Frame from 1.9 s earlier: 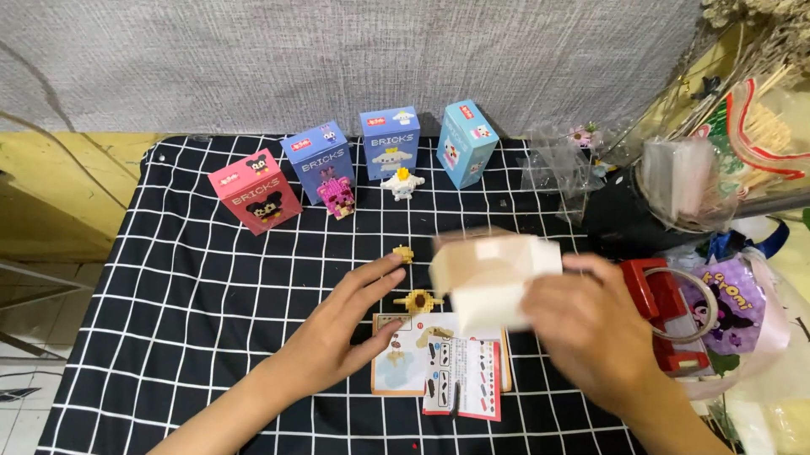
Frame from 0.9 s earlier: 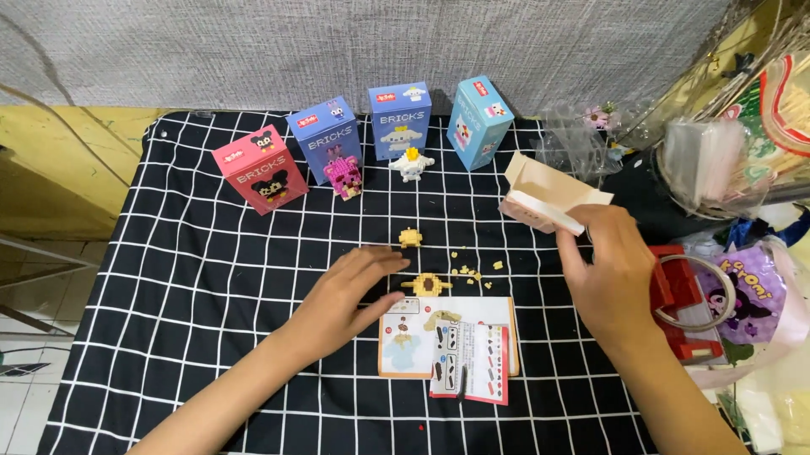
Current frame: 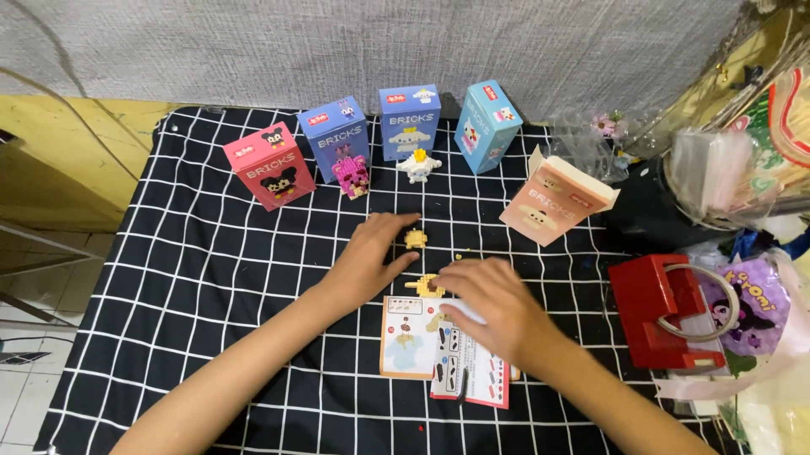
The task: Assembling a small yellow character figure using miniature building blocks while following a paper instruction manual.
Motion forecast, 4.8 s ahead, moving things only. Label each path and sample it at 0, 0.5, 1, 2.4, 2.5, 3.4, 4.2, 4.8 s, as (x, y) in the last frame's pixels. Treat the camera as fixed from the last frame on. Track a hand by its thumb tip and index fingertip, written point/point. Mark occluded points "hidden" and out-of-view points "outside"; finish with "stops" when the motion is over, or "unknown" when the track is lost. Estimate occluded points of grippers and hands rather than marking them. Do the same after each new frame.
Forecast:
yellow brick figure head with ears and brown hat: (428, 286) (438, 279) (467, 258) (462, 282) (461, 282) (462, 284) (459, 287) (436, 272)
small yellow brick figure body: (415, 238) (413, 235) (437, 285) (440, 302) (441, 303) (443, 306) (447, 309) (436, 300)
left hand: (414, 255)/(420, 221) (413, 249)/(413, 228) (435, 296)/(429, 260) (435, 305)/(418, 289) (436, 306)/(419, 290) (436, 304)/(419, 299) (445, 315)/(421, 281) (441, 323)/(429, 252)
right hand: (444, 309)/(431, 288) (444, 296)/(432, 281) (488, 254)/(462, 232) (474, 289)/(460, 264) (475, 289)/(461, 263) (474, 296)/(459, 265) (474, 294)/(455, 267) (461, 336)/(456, 253)

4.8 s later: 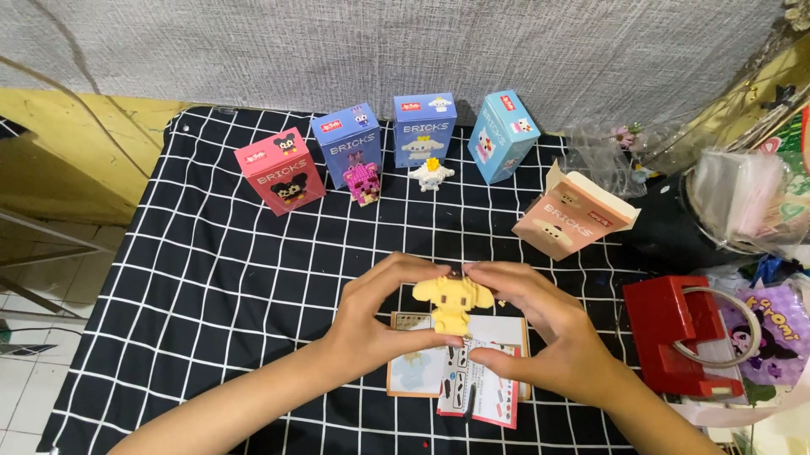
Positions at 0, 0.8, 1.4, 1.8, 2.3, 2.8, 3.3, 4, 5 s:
yellow brick figure head with ears and brown hat: (452, 293) (468, 298) (469, 314) (468, 314) (454, 274) (460, 280) (453, 291) (454, 299) (430, 319)
small yellow brick figure body: (451, 322) (467, 326) (468, 342) (467, 342) (448, 300) (447, 304) (445, 314) (453, 324) (371, 371)
left hand: (456, 348)/(446, 273) (455, 343)/(453, 280) (455, 354)/(458, 298) (453, 354)/(457, 299) (448, 318)/(446, 256) (451, 326)/(458, 256) (451, 330)/(460, 269) (453, 339)/(459, 275) (440, 299)/(434, 291)
right hand: (476, 360)/(473, 274) (472, 347)/(482, 278) (465, 355)/(481, 294) (466, 357)/(482, 299) (462, 327)/(466, 253) (461, 324)/(473, 263) (457, 329)/(466, 274) (468, 317)/(466, 285) (439, 349)/(435, 338)

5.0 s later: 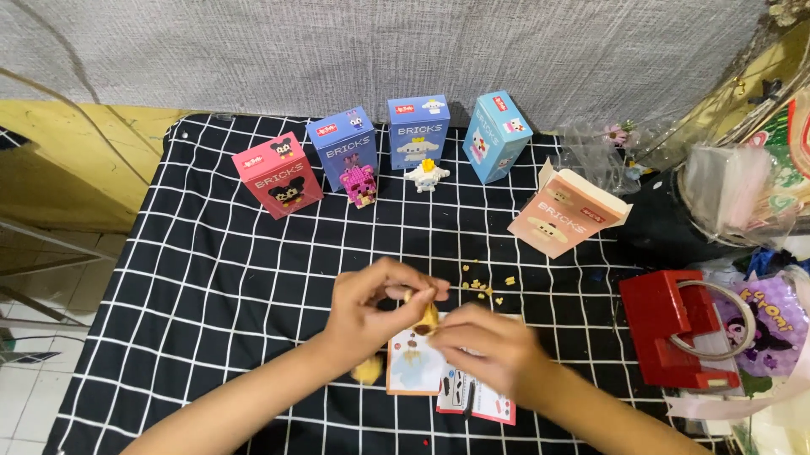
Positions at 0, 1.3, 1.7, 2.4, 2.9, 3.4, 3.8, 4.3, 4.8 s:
yellow brick figure head with ears and brown hat: (424, 317) (415, 292) (416, 288) (414, 290) (413, 292) (415, 298) stops
left hand: (433, 298)/(428, 290) (405, 284)/(400, 259) (416, 297)/(418, 266) (415, 307)/(416, 286) (414, 310)/(417, 282) (416, 316)/(416, 295) (417, 315)/(417, 294) (418, 317)/(412, 293) (414, 302)/(413, 293)
right hand: (434, 347)/(429, 337) (417, 302)/(415, 279) (416, 311)/(416, 267) (429, 304)/(419, 274) (423, 306)/(414, 282) (423, 305)/(416, 290) stops

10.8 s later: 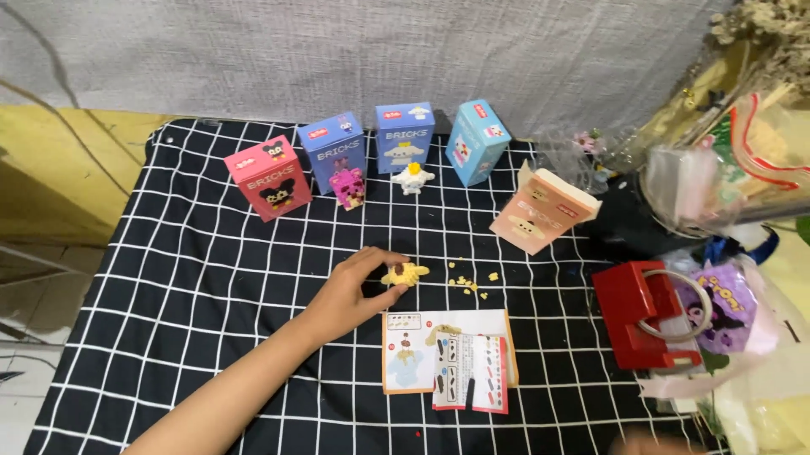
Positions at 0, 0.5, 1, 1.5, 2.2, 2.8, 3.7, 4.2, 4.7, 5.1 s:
yellow brick figure head with ears and brown hat: (404, 273) (402, 271) (402, 267) (404, 274) (414, 290) (418, 294) (436, 310) (440, 312) (399, 269) (389, 263)
small yellow brick figure body: hidden (498, 310) (491, 324) (483, 311) (461, 314) (437, 315) (451, 325) (453, 326) (447, 323) (447, 323)
left hand: (403, 290)/(408, 263) (402, 287)/(407, 260) (402, 284)/(403, 253) (397, 280)/(412, 260) (409, 305)/(425, 277) (408, 304)/(428, 277) (432, 324)/(442, 297) (435, 325)/(446, 301) (404, 279)/(407, 260) (394, 266)/(397, 254)
right hand: (657, 403)/(638, 428) (504, 320)/(468, 297) (492, 335)/(474, 300) (479, 326)/(476, 302) (464, 331)/(460, 303) (441, 330)/(441, 311) (450, 320)/(456, 312) (458, 321)/(458, 315) (551, 264)/(565, 265) (466, 325)/(465, 313)

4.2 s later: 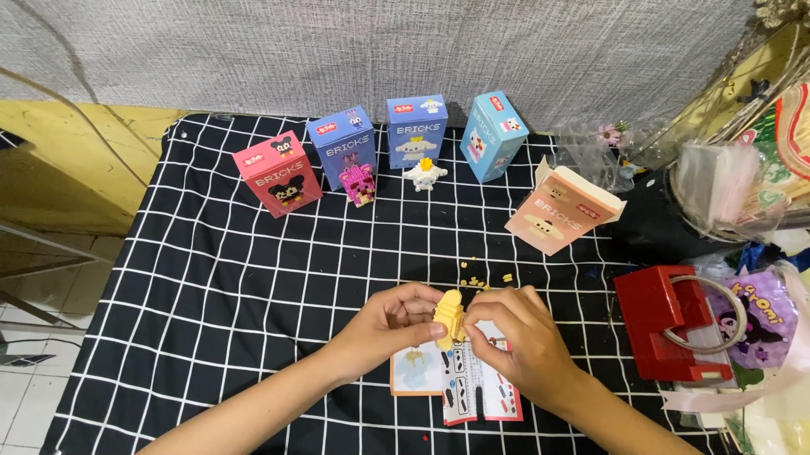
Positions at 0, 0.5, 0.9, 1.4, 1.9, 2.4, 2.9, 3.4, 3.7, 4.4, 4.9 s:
yellow brick figure head with ears and brown hat: (448, 317) (406, 271) (397, 264) (388, 262) (412, 275) (406, 289) (410, 316) (436, 340) (449, 318) (400, 260) (432, 297)
small yellow brick figure body: (462, 331) (456, 327) (456, 327) (465, 303) (461, 301) (462, 305) (445, 307) stops
left hand: (442, 331)/(455, 306) (411, 282)/(416, 261) (401, 268)/(405, 254) (383, 248)/(391, 227) (411, 298)/(429, 253) (399, 283)/(409, 320) (402, 315)/(407, 336) (443, 371)/(419, 355) (442, 354)/(441, 296) (396, 267)/(403, 244) (425, 314)/(432, 275)
right hand: (467, 326)/(466, 321) (568, 268)/(584, 269) (475, 329)/(476, 317) (468, 315)/(465, 297) (471, 313)/(469, 284) (473, 315)/(468, 294) (452, 322)/(456, 308) (448, 358)/(438, 317) (456, 339)/(456, 304) (487, 301)/(479, 284) (444, 318)/(438, 279)

